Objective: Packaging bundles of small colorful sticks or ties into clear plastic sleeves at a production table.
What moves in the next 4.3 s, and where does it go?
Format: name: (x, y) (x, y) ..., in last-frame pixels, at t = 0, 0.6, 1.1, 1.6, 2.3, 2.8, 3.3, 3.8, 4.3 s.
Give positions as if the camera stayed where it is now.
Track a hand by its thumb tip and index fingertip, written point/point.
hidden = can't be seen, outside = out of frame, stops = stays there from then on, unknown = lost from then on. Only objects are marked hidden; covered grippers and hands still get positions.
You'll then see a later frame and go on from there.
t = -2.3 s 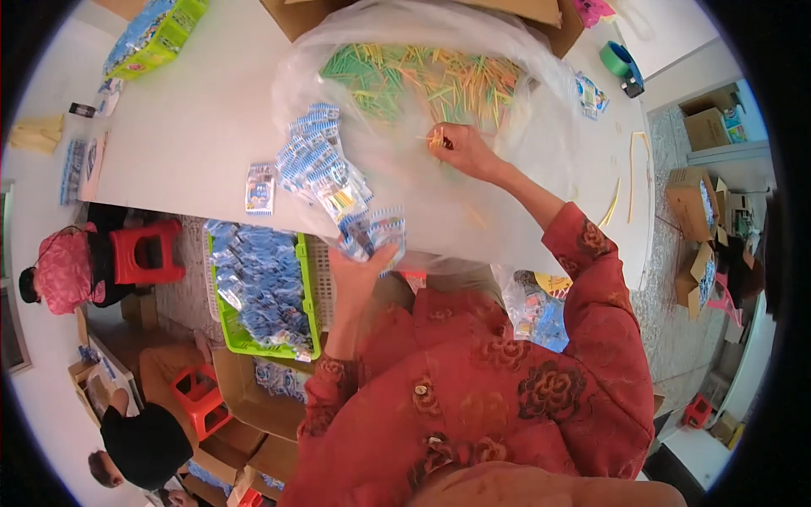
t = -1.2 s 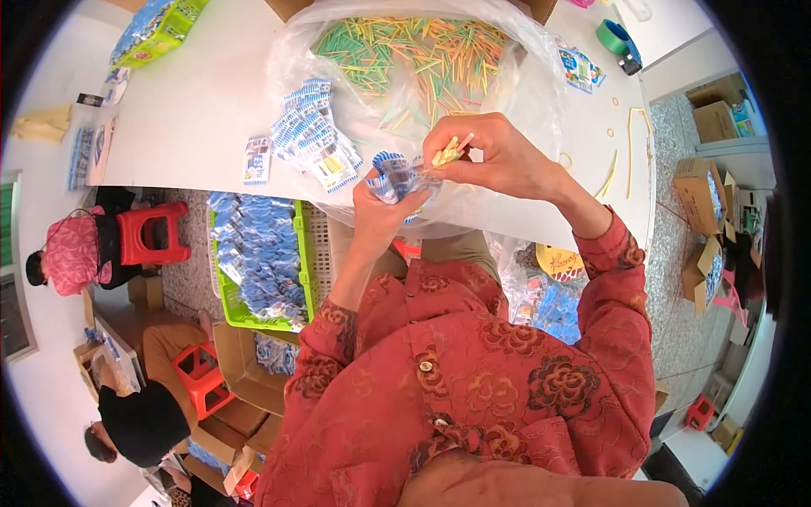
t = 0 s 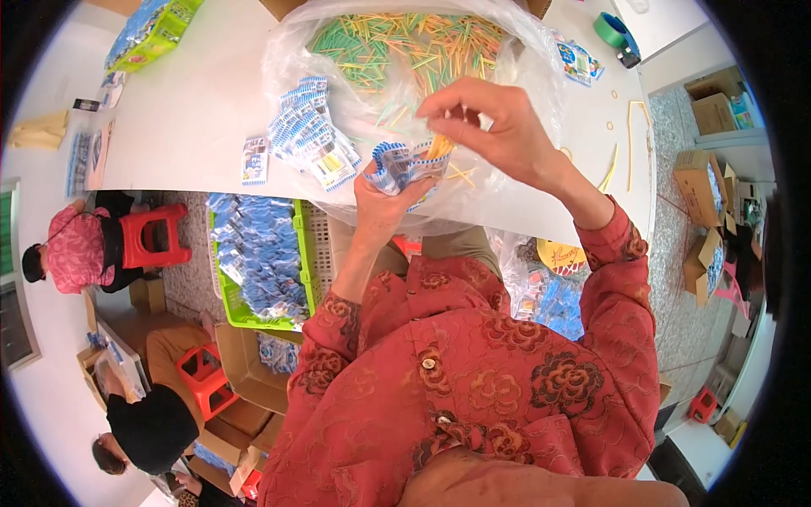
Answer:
stack of blue-and-white plastic sleeves: (395, 167) (378, 169) (360, 182) (318, 247) (341, 213) (351, 215) (354, 212) (365, 215) (345, 204)
bundle of yellow-orange sticks: (438, 150) (422, 177) (436, 152) (342, 165) (330, 169) stops
blue-and-white plastic sleeve: (430, 162) (418, 163) (431, 142) (337, 161) (330, 164) stops
left hand: (429, 183)/(415, 155) (419, 182)/(403, 153) (388, 188)/(379, 174) (327, 241)/(327, 230) (366, 217)/(358, 202) (374, 221)/(369, 204) (382, 216)/(376, 201) (394, 226)/(383, 207) (366, 212)/(348, 193)
right hand: (441, 126)/(426, 112) (438, 151)/(434, 145) (440, 122)/(435, 120) (339, 142)/(336, 137) (359, 208)/(359, 195) (379, 208)/(377, 195) (393, 216)/(382, 204) (405, 220)/(395, 212) (372, 72)/(365, 67)

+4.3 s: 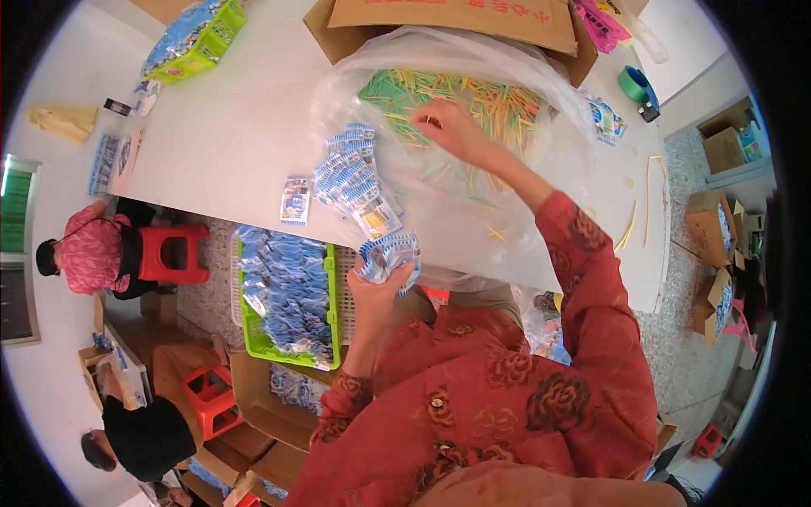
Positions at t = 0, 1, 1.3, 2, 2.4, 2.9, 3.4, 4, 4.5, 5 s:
stack of blue-and-white plastic sleeves: (389, 257) (380, 264) (382, 266) (389, 262) (393, 259) (437, 234) (460, 223) (466, 228) stops
bundle of green sticks: hidden hidden hidden hidden (463, 123) (504, 158) (515, 194) (518, 195) (527, 225) (511, 214)
right hand: (421, 128)/(414, 122) (398, 103)/(397, 101) (401, 102)/(402, 100) (402, 84)/(403, 75) (455, 136)/(453, 124) (498, 163)/(493, 155) (515, 192)/(509, 187) (517, 196)/(513, 188) (524, 230)/(517, 221) (511, 227)/(501, 199)

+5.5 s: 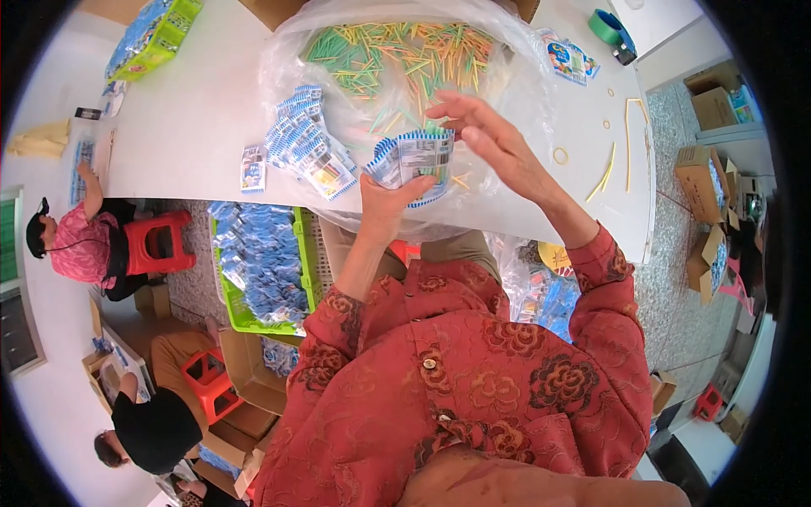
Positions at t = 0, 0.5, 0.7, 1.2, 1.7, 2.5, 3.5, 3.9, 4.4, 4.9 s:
stack of blue-and-white plastic sleeves: (389, 164) (375, 176) (340, 203) (301, 234) (335, 211) (341, 211) (334, 225) (336, 223) (330, 225) (345, 227)
bundle of green sticks: (433, 155) (444, 149) (415, 156) (337, 175) (328, 178) stops
blue-and-white plastic sleeve: (426, 157) (444, 139) (413, 146) (332, 170) stops
left hand: (432, 179)/(423, 153) (397, 186)/(384, 162) (358, 203)/(350, 187) (313, 230)/(309, 218) (356, 216)/(348, 201) (369, 217)/(360, 199) (351, 227)/(338, 211) (351, 227)/(339, 212) (349, 227)/(341, 213) (361, 231)/(350, 214)
right hand: (462, 136)/(436, 115) (465, 122)/(458, 121) (425, 131)/(421, 129) (332, 148)/(331, 139) (348, 201)/(352, 194) (372, 219)/(359, 203) (347, 50)/(344, 47) (378, 74)/(371, 74) (328, 61)/(330, 60) (354, 51)/(358, 44)

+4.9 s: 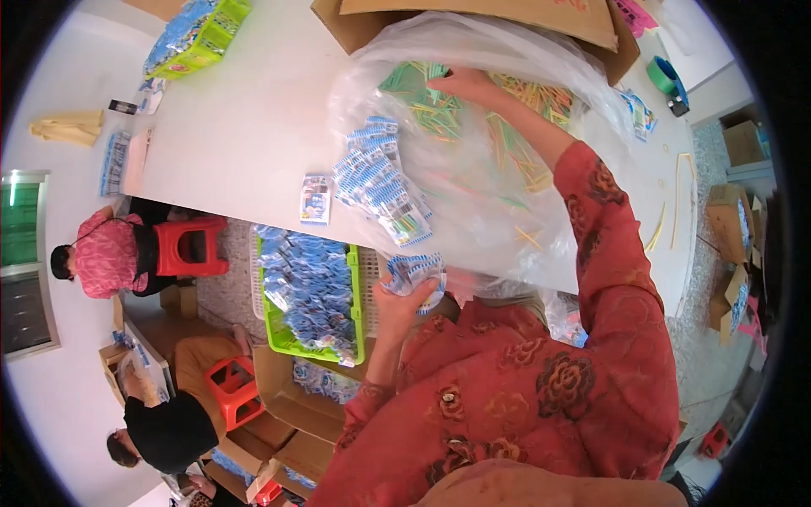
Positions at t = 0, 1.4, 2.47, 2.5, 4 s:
stack of blue-and-white plastic sleeves: (416, 276) (497, 233) (510, 188) (510, 189) (373, 261)
bundle of green sticks: (437, 79) (552, 223) (540, 177) (540, 177) (487, 211)
blue-and-white plastic sleeve: hidden hidden (532, 190) (532, 192) (487, 203)
left hand: (432, 282)/(421, 263) (516, 247)/(511, 230) (532, 209)/(527, 187) (532, 209)/(526, 186) (381, 263)/(367, 239)
right hand: (429, 84)/(431, 75) (539, 234)/(538, 224) (560, 178)/(532, 165) (561, 177)/(533, 164) (505, 202)/(499, 195)

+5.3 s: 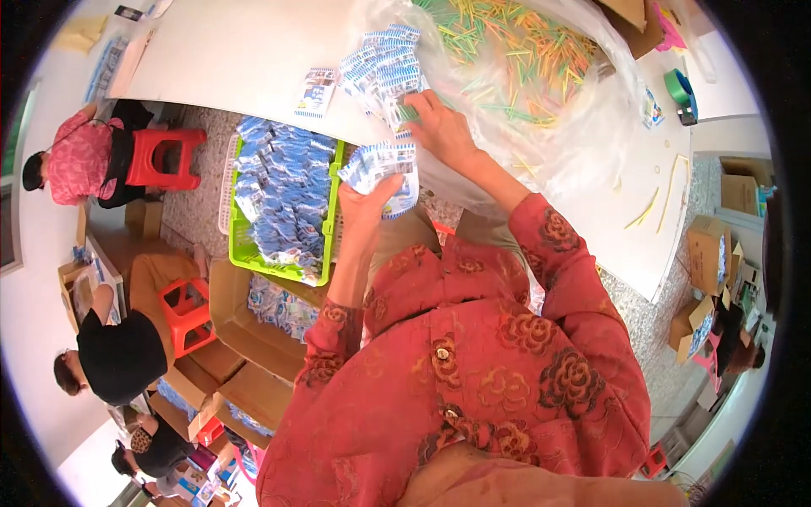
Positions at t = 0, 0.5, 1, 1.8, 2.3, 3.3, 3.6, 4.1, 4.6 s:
stack of blue-and-white plastic sleeves: (381, 174) (418, 162) (430, 164) (429, 159) (413, 156) (413, 161) (423, 165) (454, 138) (478, 133)
bundle of green sticks: hidden hidden hidden hidden hidden hidden (497, 29) (534, 73) (552, 107)
left hand: (398, 178)/(389, 159) (441, 174)/(430, 150) (447, 179)/(437, 151) (447, 172)/(436, 145) (432, 169)/(420, 145) (432, 174)/(422, 150) (440, 178)/(429, 152) (468, 153)/(459, 128) (498, 149)/(490, 130)
right hand: (411, 124)/(411, 104) (445, 159)/(451, 151) (469, 165)/(469, 147) (483, 74)/(482, 71) (476, 9)/(480, 3) (458, 10)/outside (486, 39)/(489, 36) (514, 87)/(513, 82) (528, 128)/(528, 119)

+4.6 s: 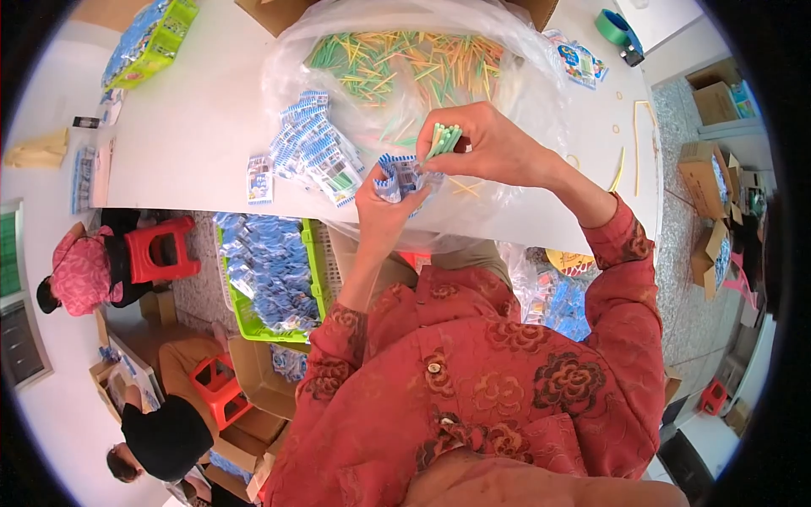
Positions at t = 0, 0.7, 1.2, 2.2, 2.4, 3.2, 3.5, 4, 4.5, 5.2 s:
stack of blue-and-white plastic sleeves: (400, 179) (400, 164) (365, 183) (354, 215) (357, 218) (359, 210) (362, 220) (359, 217) (346, 223) (351, 226)
bundle of green sticks: (442, 141) (432, 151) (415, 162) (340, 183) stops
blue-and-white plastic sleeve: hidden (430, 159) (416, 149) (336, 179) stops
left hand: (424, 188)/(411, 171) (429, 177)/(413, 154) (392, 192)/(376, 168) (375, 219)/(362, 202) (378, 223)/(367, 202) (392, 217)/(377, 200) (396, 224)/(382, 208) (382, 225)/(366, 203) (368, 231)/(353, 211) (375, 235)/(358, 214)
right hand: (432, 168)/(430, 158) (440, 129)/(425, 115) (439, 127)/(433, 123) (365, 203)/(370, 197) (374, 201)/(378, 192) (393, 215)/(379, 198) (390, 229)/(384, 219) (429, 65)/(426, 51) (403, 60)/(409, 39) (419, 57)/(426, 45)

